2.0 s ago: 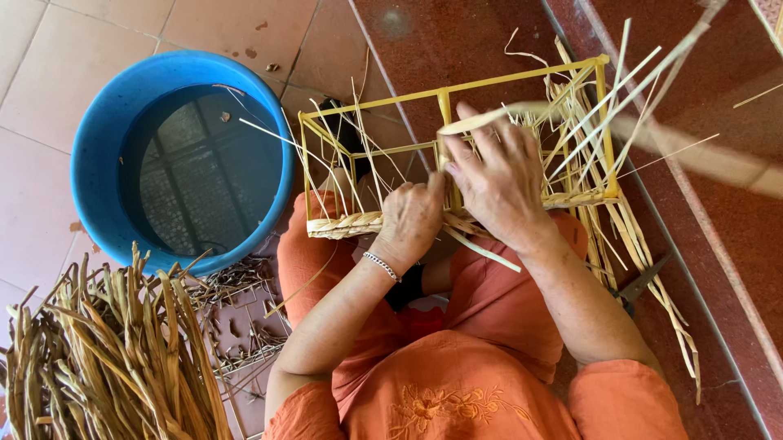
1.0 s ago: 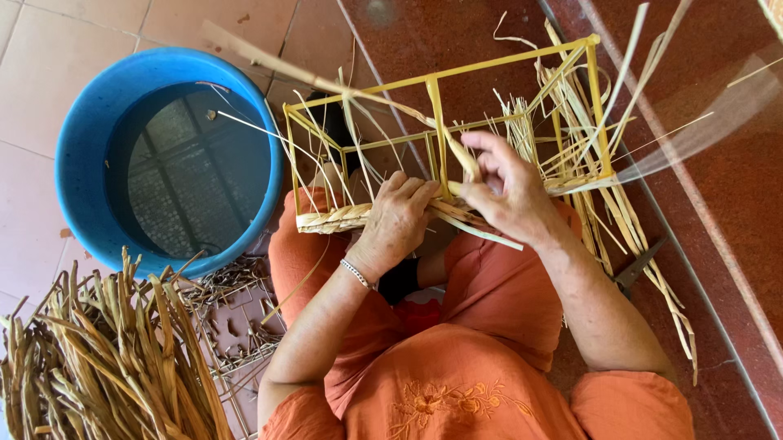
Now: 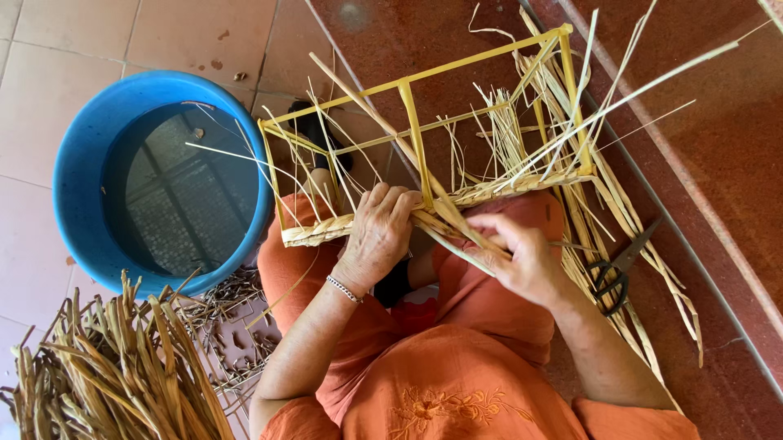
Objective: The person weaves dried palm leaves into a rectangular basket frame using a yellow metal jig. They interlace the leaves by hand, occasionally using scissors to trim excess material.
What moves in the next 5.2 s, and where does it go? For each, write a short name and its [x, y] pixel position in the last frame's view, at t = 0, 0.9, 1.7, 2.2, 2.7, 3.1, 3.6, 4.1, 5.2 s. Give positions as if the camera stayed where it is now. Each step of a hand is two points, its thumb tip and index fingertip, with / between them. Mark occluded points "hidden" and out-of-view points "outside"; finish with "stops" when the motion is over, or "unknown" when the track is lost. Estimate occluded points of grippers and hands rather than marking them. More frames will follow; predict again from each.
yellow wire basket frame with woven base: [426, 141] [427, 137] [425, 137] [424, 138] [425, 134] [433, 132] [440, 135] [432, 137] [437, 126]
pale dried leaf strand: [398, 141] [606, 235] [519, 213] [544, 239] [562, 242] [562, 254] [511, 209] [519, 200] [526, 195]
small bunch of dried leaf strips: [618, 205] [618, 205] [618, 205] [618, 205] [618, 205] [618, 205] [618, 205] [613, 195] [730, 204]
left hand: [404, 210]/[417, 194] [426, 196]/[433, 184] [429, 205]/[424, 195] [438, 192]/[437, 181] [451, 197]/[446, 192] [455, 175]/[448, 172] [455, 173]/[442, 178] [447, 175]/[438, 178] [443, 168]/[434, 171]
right hand: [476, 250]/[472, 227] [599, 237]/[595, 244] [462, 195]/[470, 185] [444, 206]/[446, 201] [458, 179]/[463, 169] [471, 216]/[470, 200] [587, 212]/[568, 213] [569, 143]/[578, 131] [652, 216]/[695, 199]

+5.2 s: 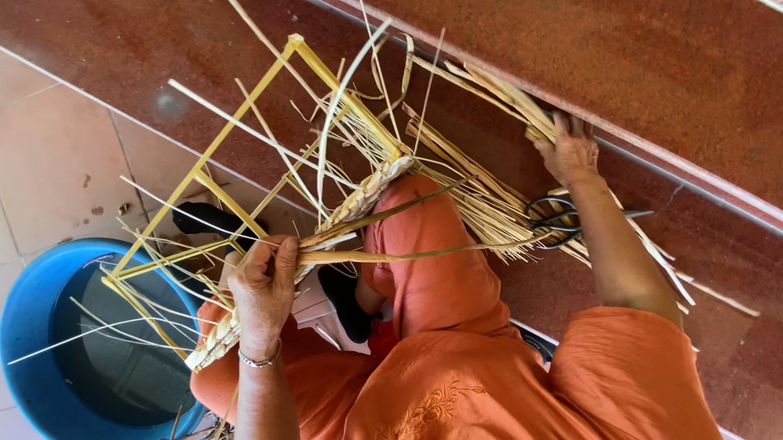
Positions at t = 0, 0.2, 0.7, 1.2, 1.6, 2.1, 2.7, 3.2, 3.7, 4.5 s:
yellow wire basket frame with woven base: [263, 208] [262, 206] [263, 215] [260, 213] [256, 212] [259, 209] [267, 206] [260, 212] [251, 223] [256, 218]
pale dried leaf strand: [385, 213] [383, 214] [401, 210] [371, 218] [334, 229] hidden hidden hidden hidden hidden
long tan dried leaf strand: hidden hidden [503, 164] [478, 189] [446, 223] [425, 188] [424, 188] [474, 185] [485, 191] [465, 149]
small bunch of dried leaf strips: [544, 128] [451, 143] stops
left hand: [292, 240]/[289, 245] [293, 243]/[291, 244] [299, 251]/[285, 237] [303, 254]/[291, 250] [305, 273]/[302, 269] [312, 255]/[303, 257] [327, 230]/[326, 220] [307, 225]/[308, 220] [346, 265]/[326, 243] [319, 250]/[312, 255]
right hand: [532, 139]/[554, 106] [478, 166]/[481, 162] [497, 149]/[500, 142] unknown

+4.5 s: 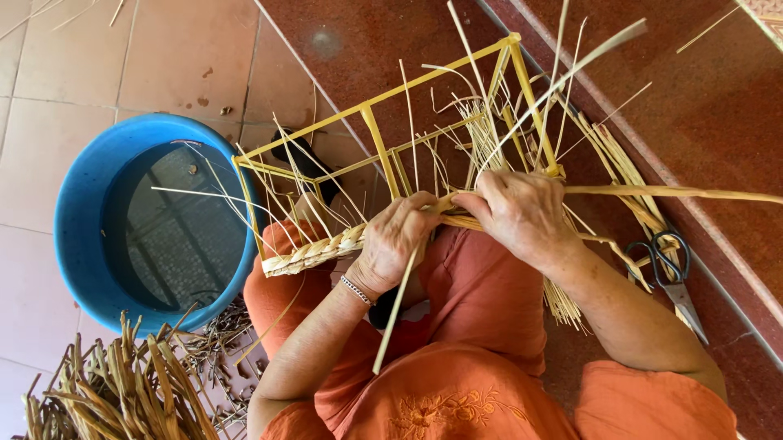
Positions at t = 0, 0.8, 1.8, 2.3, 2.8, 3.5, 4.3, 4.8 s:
long tan dried leaf strand: [624, 191] [573, 208] [615, 231] [625, 223] [666, 191] hidden hidden hidden
left hand: [435, 214]/[429, 215] [452, 191]/[462, 168] [451, 218]/[468, 183] [447, 214]/[456, 202] [462, 205]/[460, 187] [455, 188]/[440, 183] [453, 191]/[473, 179] [488, 216]/[469, 201]
right hand: [458, 201]/[488, 201] [479, 246]/[490, 212] [488, 221]/[491, 206] [480, 213]/[482, 200] [514, 193]/[547, 191] [479, 202]/[498, 203] [527, 214]/[530, 198] [519, 186]/[526, 182]

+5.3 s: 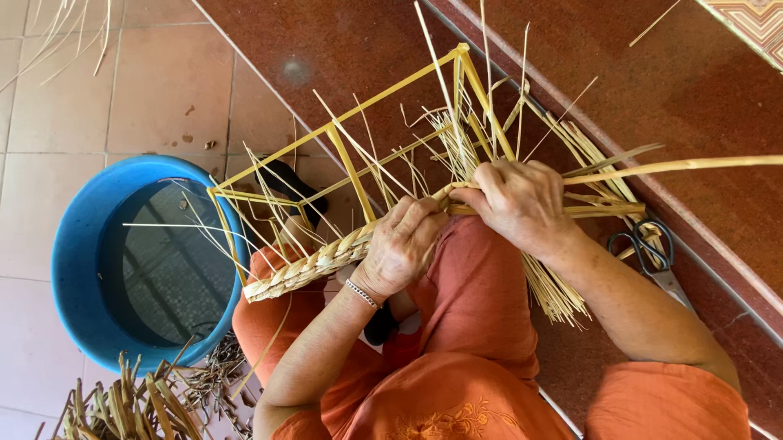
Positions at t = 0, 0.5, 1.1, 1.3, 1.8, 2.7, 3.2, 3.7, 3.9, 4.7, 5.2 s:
yellow wire basket frame with woven base: [361, 177] [360, 176] [356, 175] [359, 174] [360, 181] [353, 183] [357, 182] [355, 183] [353, 190] stops
left hand: [439, 222]/[439, 212] [440, 184]/[430, 183] [442, 185]/[429, 178] [431, 178]/[401, 176] [456, 204]/[465, 171] [463, 196]/[455, 193] [462, 175]/[449, 149] [463, 208]/[483, 173] [479, 212]/[487, 182] [476, 185]/[477, 177] [470, 179]/[461, 177]
right hand: [452, 193]/[481, 184] [468, 205]/[482, 202] [492, 189]/[507, 176] [489, 183]/[513, 172] [507, 182]/[517, 171] [477, 188]/[505, 176] [488, 222]/[517, 192] [537, 199]/[544, 189] [512, 179]/[519, 170] [519, 188]/[520, 172] [496, 190]/[514, 183]

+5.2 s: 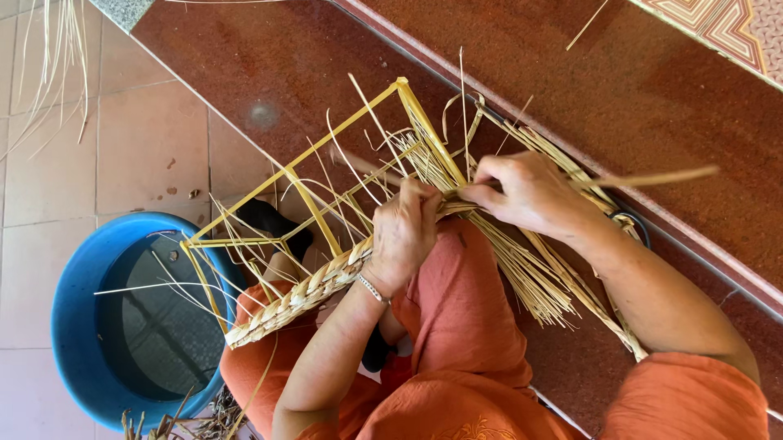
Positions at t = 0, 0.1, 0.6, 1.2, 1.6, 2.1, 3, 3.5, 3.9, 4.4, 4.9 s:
yellow wire basket frame with woven base: [328, 218] [325, 216] [321, 221] [322, 220] [324, 226] [334, 207] [325, 214] [298, 202] [283, 220] [271, 243] [300, 257]
left hand: [437, 192]/[427, 191] [436, 185]/[426, 179] [442, 190]/[452, 174] [441, 180]/[423, 153] [486, 201]/[456, 203] [462, 195]/[462, 188] [446, 170]/[443, 180] [273, 169]/[271, 182] [214, 282]/[223, 302] [221, 353]/[230, 349] [265, 366]/[271, 366]
right hand: [464, 199]/[480, 190] [471, 200]/[481, 196] [491, 228]/[502, 213] [460, 163]/[455, 153] [451, 166]/[436, 152] [508, 133]/[498, 145] [597, 142]/[587, 146] [441, 140]/[426, 123] [408, 188]/[395, 184] [380, 215]/[366, 219] [405, 244]/[393, 244]

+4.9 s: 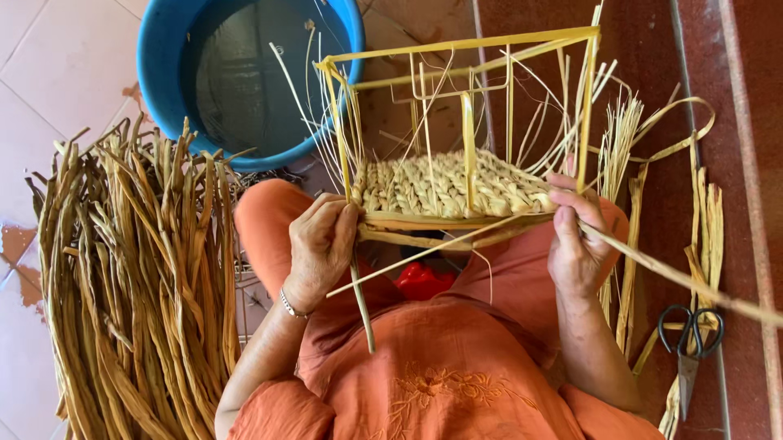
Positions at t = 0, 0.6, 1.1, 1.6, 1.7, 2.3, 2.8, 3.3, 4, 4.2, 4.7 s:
yellow wire basket frame with woven base: [462, 137] [427, 117] [442, 123] [452, 115] [450, 115] [451, 112] [427, 117] [408, 131] [414, 136] [413, 133] [410, 140]
left hand: [353, 211]/[357, 214] [343, 174]/[333, 158] [348, 175]/[346, 166] [391, 201]/[383, 174] [382, 195]/[380, 178] [376, 191]/[377, 178] [382, 185]/[363, 166] [358, 208]/[351, 199] [354, 208]/[349, 206] [359, 208]/[351, 204] [365, 209]/[353, 209]
right hand: [563, 209]/[556, 200] [525, 160]/[514, 153] [557, 169]/[536, 150] [596, 222]/[585, 214] [601, 235]/[579, 234] [540, 289]/[520, 285] [612, 266]/[578, 260] [502, 202]/[517, 174] [509, 181]/[489, 192] [492, 188]/[488, 184] [449, 171]/[448, 164]

